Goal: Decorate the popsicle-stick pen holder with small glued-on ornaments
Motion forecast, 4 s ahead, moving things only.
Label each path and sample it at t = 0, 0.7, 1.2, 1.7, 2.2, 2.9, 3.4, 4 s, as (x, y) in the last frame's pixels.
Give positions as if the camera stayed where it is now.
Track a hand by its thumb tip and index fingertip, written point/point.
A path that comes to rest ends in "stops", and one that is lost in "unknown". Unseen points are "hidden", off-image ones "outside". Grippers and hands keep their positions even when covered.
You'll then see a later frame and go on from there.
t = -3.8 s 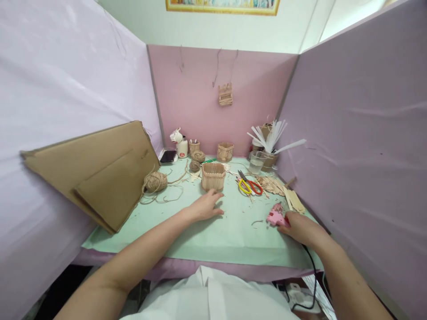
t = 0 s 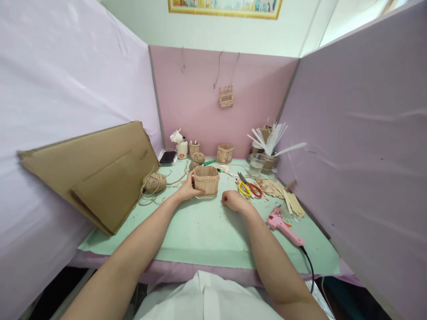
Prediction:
popsicle-stick pen holder: (206, 181) (204, 179) (205, 179) (204, 180) (204, 179) (206, 177) (208, 176) (214, 178)
small round white dish of ornaments: (224, 169) (224, 169) (221, 168) (222, 166) (232, 179) (218, 209) (214, 210) (212, 214)
left hand: (205, 192)/(197, 169) (203, 191)/(196, 169) (203, 191)/(197, 170) (203, 191)/(196, 170) (204, 189)/(197, 169) (207, 189)/(199, 171) (207, 186)/(202, 169) (211, 192)/(207, 168)
right hand: (226, 204)/(224, 204) (230, 168)/(228, 167) (226, 171)/(225, 171) (224, 170)/(226, 168) (240, 183)/(240, 186) (225, 218)/(225, 219) (222, 218)/(220, 218) (223, 219)/(219, 219)

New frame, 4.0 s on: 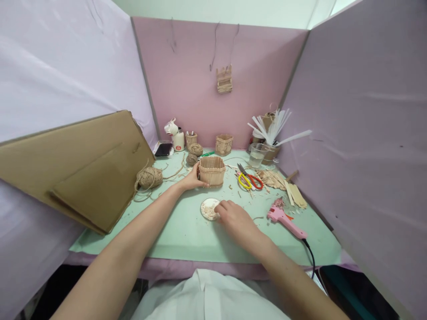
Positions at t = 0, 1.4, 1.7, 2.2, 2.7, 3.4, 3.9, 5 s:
left hand: (209, 186)/(204, 161) (202, 177)/(203, 162) (201, 176)/(202, 162) (220, 166)/(219, 170) (221, 164)/(220, 169) (221, 165)/(221, 170) (221, 165)/(221, 170) (193, 183)/(193, 172)
right hand: (222, 214)/(218, 214) (226, 175)/(220, 171) (225, 175)/(220, 171) (226, 176)/(220, 168) (226, 175)/(220, 167) (226, 177)/(220, 167) (226, 177)/(220, 168) (233, 180)/(228, 176)

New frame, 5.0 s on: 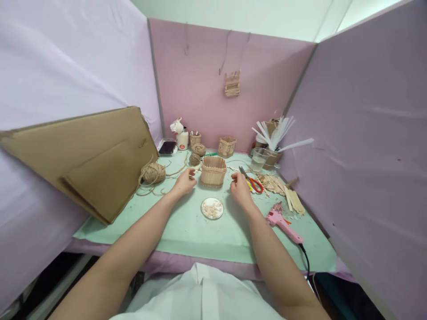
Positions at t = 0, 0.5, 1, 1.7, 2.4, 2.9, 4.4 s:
left hand: (196, 181)/(196, 171) (204, 186)/(208, 174) unknown
right hand: (235, 182)/(230, 177) (226, 186)/(220, 177) (227, 185)/(224, 176) (228, 205)/(224, 207) (220, 197)/(218, 201) (220, 191)/(219, 195) (215, 209)/(213, 210)

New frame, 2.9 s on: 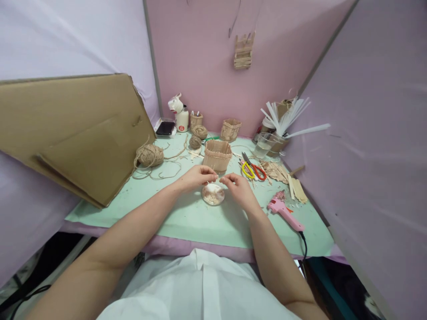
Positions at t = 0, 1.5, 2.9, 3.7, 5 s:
left hand: (219, 176)/(216, 178) (213, 174)/(211, 175) (220, 178)/(215, 176) (219, 179)/(214, 167) (221, 174)/(218, 178)
right hand: (222, 178)/(220, 181) (216, 195)/(213, 196) (218, 175)/(217, 175) stops

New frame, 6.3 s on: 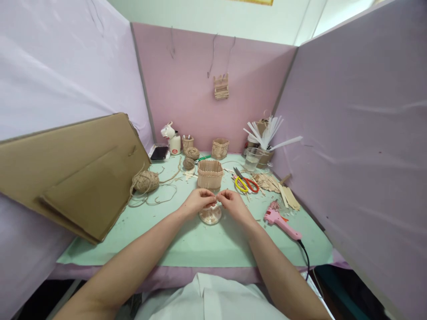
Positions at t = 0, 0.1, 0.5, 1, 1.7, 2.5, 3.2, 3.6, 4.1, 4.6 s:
pink hot glue gun: (280, 223) (280, 223) (280, 223) (278, 218) (270, 193) (234, 202) stops
tiny pale wooden ornament: (216, 196) (216, 197) (214, 197) (211, 194) stops
left hand: (220, 199)/(216, 199) (220, 199)/(216, 199) (218, 196)/(214, 197) (214, 193)/(211, 193) (209, 191)/(207, 189) stops
right hand: (216, 196)/(215, 200) (219, 195)/(218, 199) (236, 212)/(230, 215) (278, 222)/(284, 218) (268, 201)/(261, 199) (235, 205)/(228, 211) (235, 206)/(228, 213) stops

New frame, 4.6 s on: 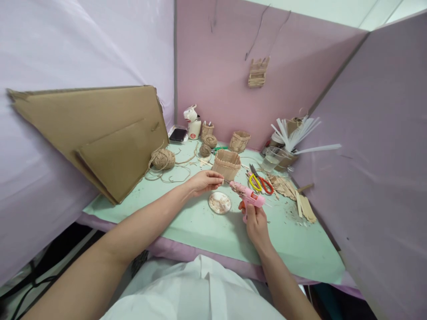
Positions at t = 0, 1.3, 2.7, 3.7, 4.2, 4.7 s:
pink hot glue gun: (250, 196) (249, 196) (282, 222) (290, 228) stops
right hand: (249, 202)/(241, 208) (248, 202)/(240, 209) (275, 213)/(274, 210) (228, 177)/(227, 177) stops

